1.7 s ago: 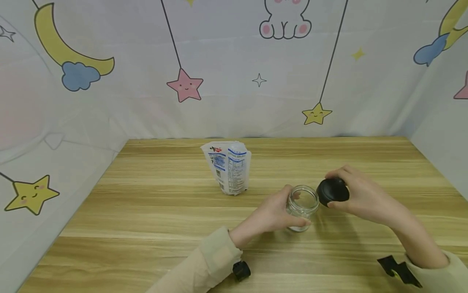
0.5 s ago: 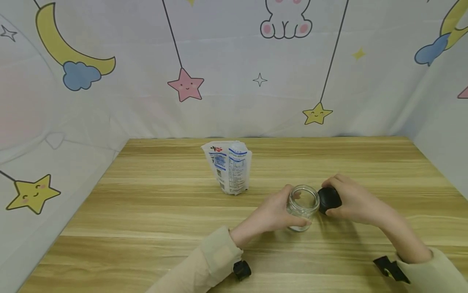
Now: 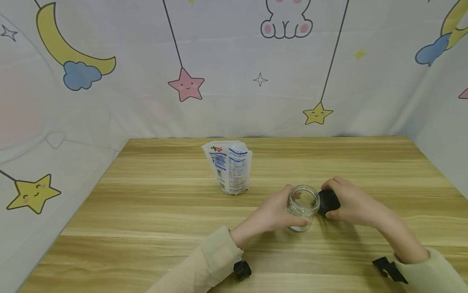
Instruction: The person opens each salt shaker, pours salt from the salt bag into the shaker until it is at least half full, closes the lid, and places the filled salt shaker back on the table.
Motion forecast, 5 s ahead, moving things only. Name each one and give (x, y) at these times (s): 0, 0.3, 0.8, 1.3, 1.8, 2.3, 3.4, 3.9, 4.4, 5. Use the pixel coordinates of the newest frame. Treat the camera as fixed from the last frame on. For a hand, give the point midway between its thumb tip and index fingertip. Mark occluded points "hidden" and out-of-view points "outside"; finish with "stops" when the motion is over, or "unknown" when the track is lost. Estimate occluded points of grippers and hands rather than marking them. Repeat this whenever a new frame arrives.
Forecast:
black shaker lid: (330, 202) (330, 203) (329, 204) (329, 205) (329, 205) (330, 206) (336, 211) stops
left hand: (300, 207) (300, 207) (300, 207) (300, 207) (300, 207) (300, 208) (296, 207) (288, 199) (279, 197) (264, 198)
right hand: (316, 201) (317, 202) (317, 205) (317, 205) (316, 205) (314, 203) (317, 185) (314, 171) (302, 167) (287, 166)

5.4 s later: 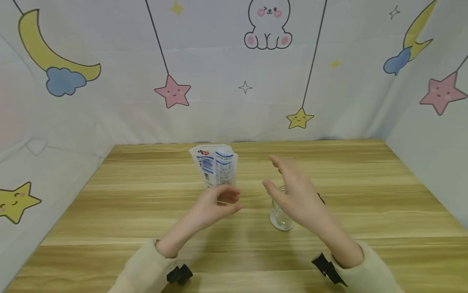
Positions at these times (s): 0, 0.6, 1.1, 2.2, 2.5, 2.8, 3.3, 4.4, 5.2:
left hand: (238, 198) (218, 194) (204, 189) (204, 173) (207, 173) (208, 173) (212, 178) (213, 184) (213, 186)
right hand: (263, 168) (253, 167) (243, 166) (228, 164) (228, 161) (227, 161) (227, 161) (226, 161) (229, 164)

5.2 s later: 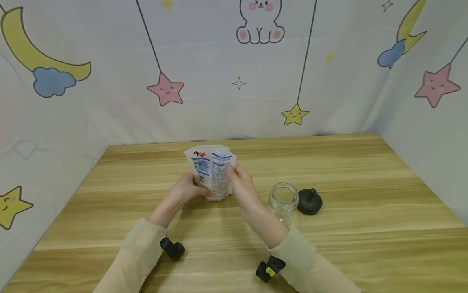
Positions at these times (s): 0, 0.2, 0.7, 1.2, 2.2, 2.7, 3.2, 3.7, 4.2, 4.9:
white and blue salt bag: (212, 172) (214, 172) (215, 176) (215, 178) (222, 183) (223, 183) (226, 181) (228, 181) (230, 178) (232, 176)
left hand: (209, 185) (209, 186) (207, 188) (205, 191) (205, 192) (205, 194) (204, 194) (204, 191) (204, 186) (204, 183)
right hand: (224, 162) (224, 163) (227, 168) (228, 174) (235, 183) (237, 185) stops

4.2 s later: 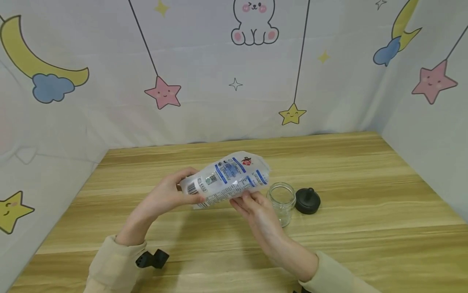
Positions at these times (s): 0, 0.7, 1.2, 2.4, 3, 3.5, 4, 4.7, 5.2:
white and blue salt bag: (227, 178) (230, 176) (232, 175) (232, 177) (235, 176) (237, 176) (239, 174) stops
left hand: (202, 187) (202, 184) (202, 182) (203, 185) (204, 182) (206, 181) (206, 177) (209, 176) (210, 178)

